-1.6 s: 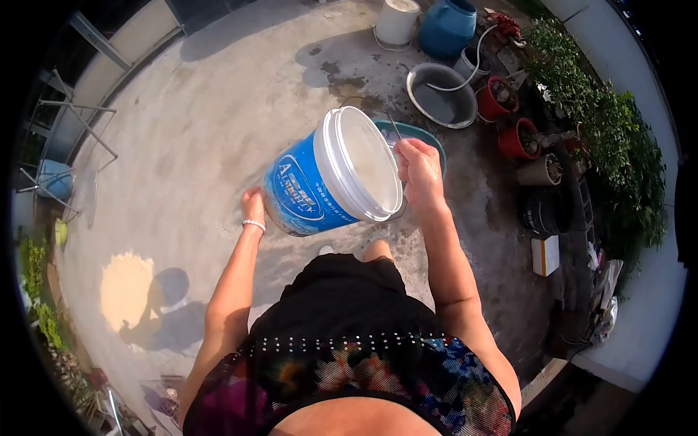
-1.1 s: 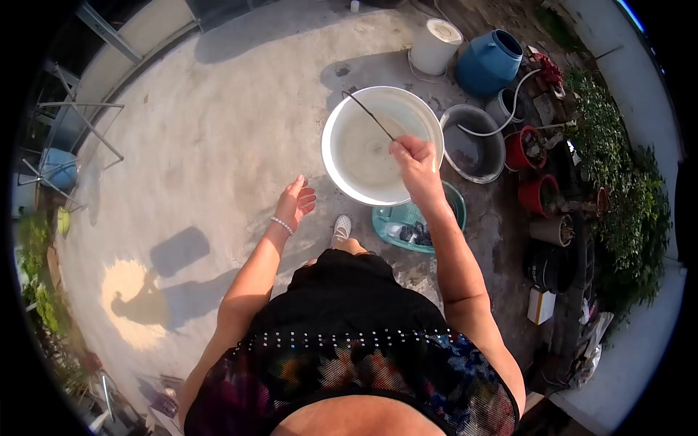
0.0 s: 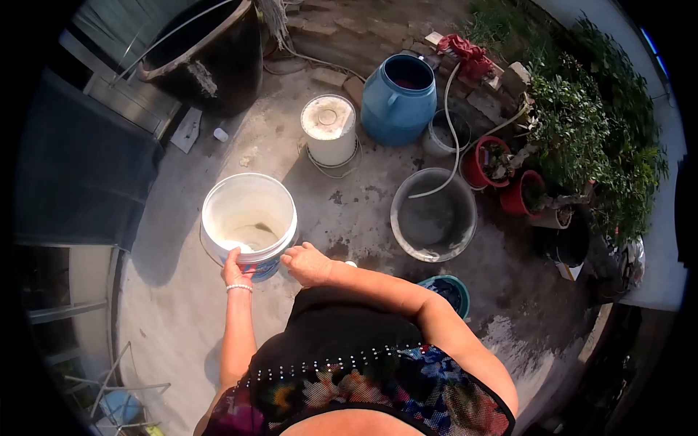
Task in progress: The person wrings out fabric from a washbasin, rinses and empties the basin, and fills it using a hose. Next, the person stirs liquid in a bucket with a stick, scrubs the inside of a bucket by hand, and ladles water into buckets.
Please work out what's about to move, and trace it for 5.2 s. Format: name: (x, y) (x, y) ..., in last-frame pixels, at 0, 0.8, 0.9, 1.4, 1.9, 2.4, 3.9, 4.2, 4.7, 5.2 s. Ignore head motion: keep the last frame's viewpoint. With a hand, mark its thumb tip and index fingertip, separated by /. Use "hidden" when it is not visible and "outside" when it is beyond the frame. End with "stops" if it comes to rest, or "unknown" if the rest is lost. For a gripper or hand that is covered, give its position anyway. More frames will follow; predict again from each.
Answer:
white bucket with blue label: (250, 221) (287, 110) (287, 113) (291, 115) (295, 106) (299, 103) (325, 67) (335, 57) (334, 62) (327, 71)
red plastic ladle: hidden (398, 88) (398, 88) (401, 99) hidden hidden (407, 75) (401, 59) (352, 66) (391, 51)
left hand: (237, 248)/(237, 249) (272, 121)/(270, 124) (272, 120)/(271, 124) (282, 107)/(279, 115) (289, 96)/(284, 104) (288, 99)/(289, 102) (307, 75)/(302, 77) (320, 64)/(314, 66) (316, 73)/(314, 75) (308, 85)/(305, 88)
right hand: (298, 270)/(290, 263) (410, 89)/(408, 89) (405, 95)/(403, 99) (403, 100)/(402, 104) (398, 105)/(397, 109) (393, 103)/(395, 105) (417, 73)/(418, 75) (413, 55)/(414, 58) (369, 55)/(372, 56) (400, 49)/(404, 51)

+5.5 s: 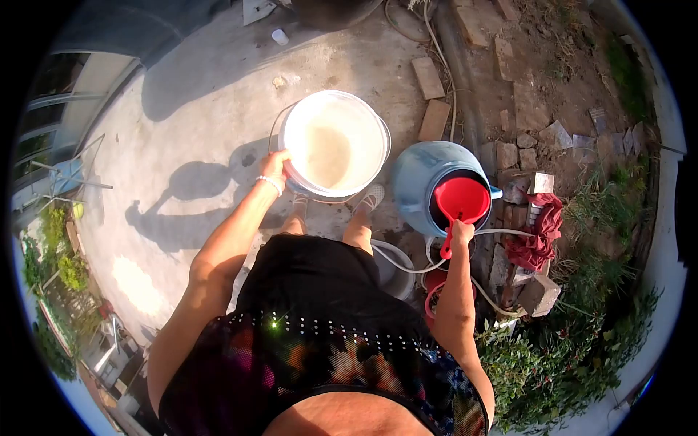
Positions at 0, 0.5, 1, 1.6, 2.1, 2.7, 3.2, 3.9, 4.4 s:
white bucket with blue label: (333, 145) (296, 152) (211, 166) (196, 201) (178, 230) (205, 302) (234, 331) (236, 316) (270, 224)
left hand: (293, 155)/(288, 152) (252, 156)/(251, 145) (184, 169)/(184, 160) (173, 193)/(172, 182) (163, 217)/(166, 205) (174, 278)/(175, 267) (195, 309)/(198, 302) (200, 300)/(203, 291) (252, 208)/(254, 201)
right hand: (457, 221)/(455, 225) (312, 138)/(308, 126) (235, 195)/(242, 195) (258, 205)/(270, 200) (206, 224)/(213, 225) (266, 237)/(270, 233) (245, 232)/(245, 227) (224, 253)/(231, 244) (271, 220)/(277, 214)

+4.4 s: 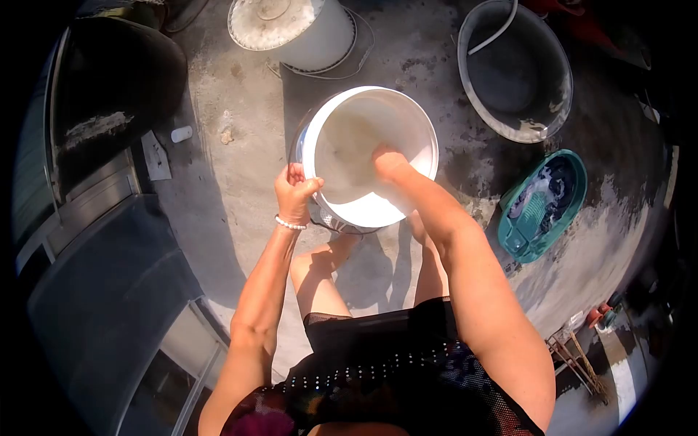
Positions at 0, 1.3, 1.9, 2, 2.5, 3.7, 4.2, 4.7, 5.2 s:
white bucket with blue label: (368, 157) (309, 135) (312, 140) (316, 137) (317, 142) (316, 133) (317, 141) (314, 132) (315, 130)
left hand: (317, 181)/(308, 173) (297, 125)/(288, 103) (298, 127)/(287, 104) (298, 123)/(286, 101) (307, 127)/(296, 101) (295, 134)/(282, 118) (285, 141)/(285, 122) stops
right hand: (384, 172)/(378, 158) (343, 120)/(340, 110) (341, 134)/(341, 126) (333, 147)/(335, 141) (325, 156)/(326, 155) (318, 164)/(325, 161) (329, 137)/(332, 123) (290, 117)/(288, 104) (284, 126)/(283, 114)

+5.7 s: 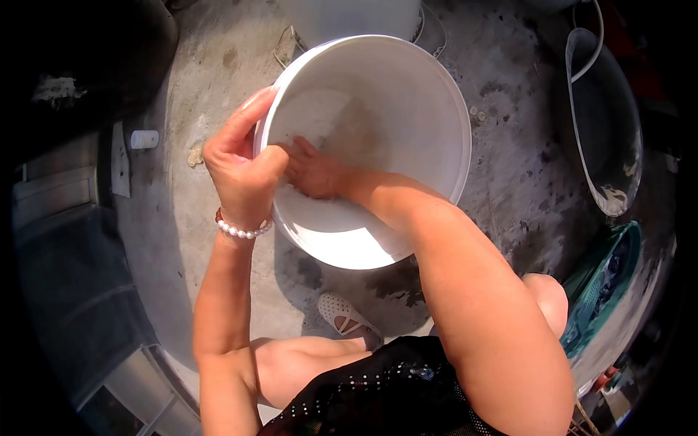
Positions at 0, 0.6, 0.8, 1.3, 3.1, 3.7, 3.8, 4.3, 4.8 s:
white bucket with blue label: (362, 150) (358, 158) (364, 167) (382, 162) (383, 170) (394, 173) (394, 170) (384, 167) (378, 165)
left hand: (269, 150)/(275, 94) (277, 144)/(285, 89) (288, 149)/(298, 98) (299, 148)/(314, 93) (307, 147)/(327, 95) (307, 155)/(328, 96) (307, 152)/(325, 93) (291, 157)/(302, 99) (305, 123)/(317, 80)
right hand: (293, 174)/(282, 144) (334, 185)/(336, 181) (330, 158)/(332, 157) (319, 153)/(319, 139) (328, 136)/(334, 135) (317, 146)/(304, 120) (318, 143)/(306, 118) (309, 165)/(296, 141) (344, 221)/(339, 214)

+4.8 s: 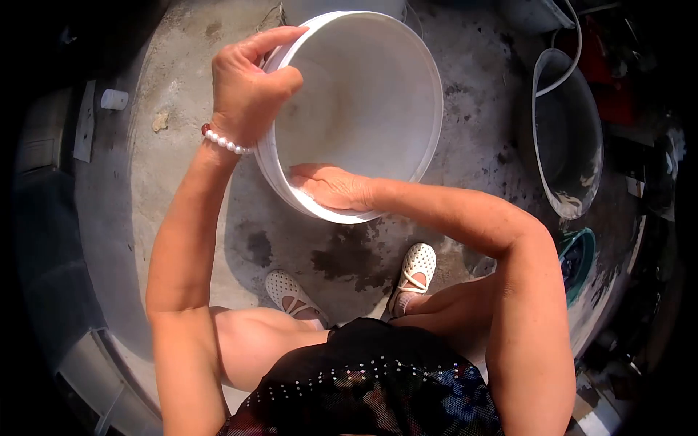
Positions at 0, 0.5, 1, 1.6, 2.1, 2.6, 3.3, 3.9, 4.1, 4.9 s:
white bucket with blue label: (349, 117) (334, 118) (339, 129) (338, 109) (325, 108) (312, 152) (326, 149) (324, 142) (328, 146) (334, 160)
left hand: (290, 69)/(309, 35) (287, 69)/(307, 36) (315, 76)/(340, 42) (294, 60)/(320, 27) (272, 52)/(245, 38) (236, 111)/(250, 67) (247, 113)/(282, 67) (253, 100)/(283, 58) (266, 97)/(301, 61) (310, 93)/(342, 66)
right hand: (303, 183)/(298, 180) (406, 166)/(401, 144) (360, 127)/(361, 121) (417, 119)/(411, 87) (376, 190)/(370, 177) (279, 236)/(296, 238) (281, 182)/(272, 177) (317, 162)/(311, 154) (323, 127)/(319, 117) (363, 185)/(365, 176)

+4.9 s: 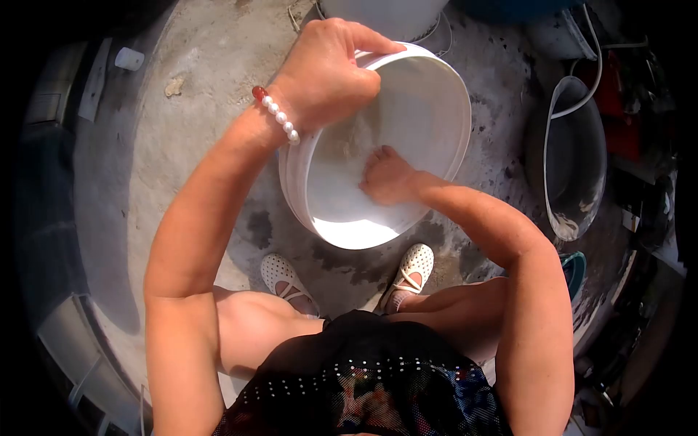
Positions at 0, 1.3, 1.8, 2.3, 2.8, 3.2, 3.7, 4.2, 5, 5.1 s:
white bucket with blue label: (373, 145) (361, 124) (380, 117) (359, 129) (369, 124) (372, 106) (375, 112) (352, 108) (387, 102) (397, 108)
left hand: (362, 75)/(395, 55) (337, 46)/(363, 24) (348, 57)/(340, 28) (321, 66)/(342, 32) (350, 68)/(374, 40) (360, 49)/(373, 24) (358, 46)/(372, 23) (329, 29)/(318, 15) (320, 59)/(351, 21) (328, 62)/(364, 24)
right hand: (379, 178)/(380, 169) (402, 229)/(401, 194) (438, 183)/(429, 164) (327, 234)/(326, 209) (358, 131)/(356, 109) (372, 176)/(361, 172) (418, 177)/(413, 137) (387, 188)/(379, 174) (323, 99)/(324, 98) (301, 114)/(299, 113)

